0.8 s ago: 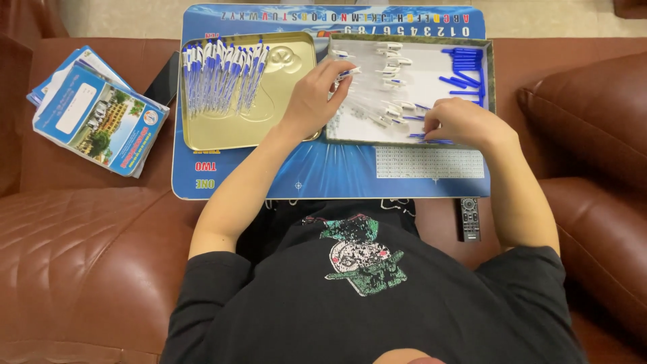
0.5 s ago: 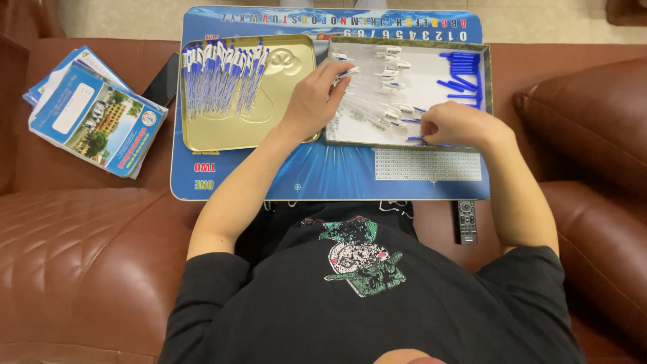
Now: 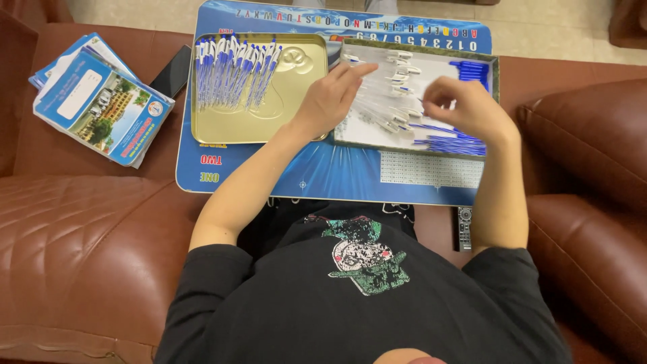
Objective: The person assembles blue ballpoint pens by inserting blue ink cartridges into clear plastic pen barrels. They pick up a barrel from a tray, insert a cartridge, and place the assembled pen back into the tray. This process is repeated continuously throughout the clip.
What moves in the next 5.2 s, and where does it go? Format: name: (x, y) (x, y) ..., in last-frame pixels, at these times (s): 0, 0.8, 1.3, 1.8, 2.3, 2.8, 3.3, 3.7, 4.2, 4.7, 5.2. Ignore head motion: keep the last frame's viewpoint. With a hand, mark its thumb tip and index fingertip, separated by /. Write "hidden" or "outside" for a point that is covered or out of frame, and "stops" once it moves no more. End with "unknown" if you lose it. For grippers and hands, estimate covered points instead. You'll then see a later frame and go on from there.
clear pen barrel with white clip: (344, 71) (342, 79) (345, 86) (354, 86) (361, 76) (361, 77) (360, 77) (356, 78) (355, 77) (352, 86) (353, 85)
thin blue ink cartridge: (437, 107) (403, 80) (408, 69) (384, 79) (388, 69) (359, 78) (358, 77) (355, 79) (354, 78) (351, 87) (352, 86)
blue plastic pen plunger: (465, 93) (465, 93) (465, 93) (465, 93) (465, 93) (462, 91) (465, 89) (384, 84) (378, 83) (412, 55) (407, 60)
left hand: (357, 81)/(374, 66) (362, 77)/(365, 77) (369, 85)/(369, 78) (363, 89)/(376, 70) (361, 83)/(366, 71) (362, 82)/(367, 70) (361, 82)/(364, 70) (365, 80)/(363, 86) (365, 81)/(362, 85) (367, 83)/(368, 79) (367, 86)/(367, 78)
right hand: (427, 110)/(424, 107) (408, 88)/(402, 88) (425, 60)/(416, 62) (395, 76)/(387, 74) (405, 64)/(396, 64) (462, 104)/(463, 103) (461, 93)/(462, 89) (375, 89)/(368, 82) (372, 87)/(368, 80) (399, 62)/(403, 62) (394, 67)/(395, 59)

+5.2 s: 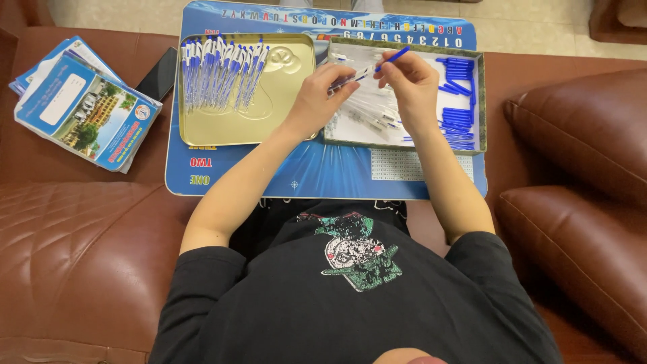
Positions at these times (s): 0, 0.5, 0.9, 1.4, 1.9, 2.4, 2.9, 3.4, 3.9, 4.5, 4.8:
clear pen barrel with white clip: (342, 84) (342, 85) (343, 83) (344, 85) (345, 83) (345, 84) (345, 89) (349, 77) (353, 75) (351, 89) (361, 89)
blue plastic pen plunger: (394, 58) (387, 62) (386, 67) (385, 69) (378, 69) (365, 76) (362, 85) (365, 75) (366, 72) (365, 90) (374, 89)
left hand: (356, 84)/(356, 76) (356, 86)/(355, 78) (355, 87)/(354, 77) (356, 89)/(359, 70) (356, 88)/(358, 69) (354, 88)/(357, 69) (353, 94)/(360, 71) (348, 81)/(356, 72) (353, 81)/(357, 71) (364, 96)/(368, 76) (364, 93)/(363, 85)
right hand: (382, 65)/(382, 57) (375, 70)/(373, 64) (374, 74)/(372, 71) (372, 76)/(369, 72) (383, 67)/(381, 66) (375, 72)/(370, 85) (371, 84)/(366, 86) (381, 73)/(376, 77) (390, 61)/(374, 67) (374, 69)/(381, 35) (399, 53)/(407, 23)

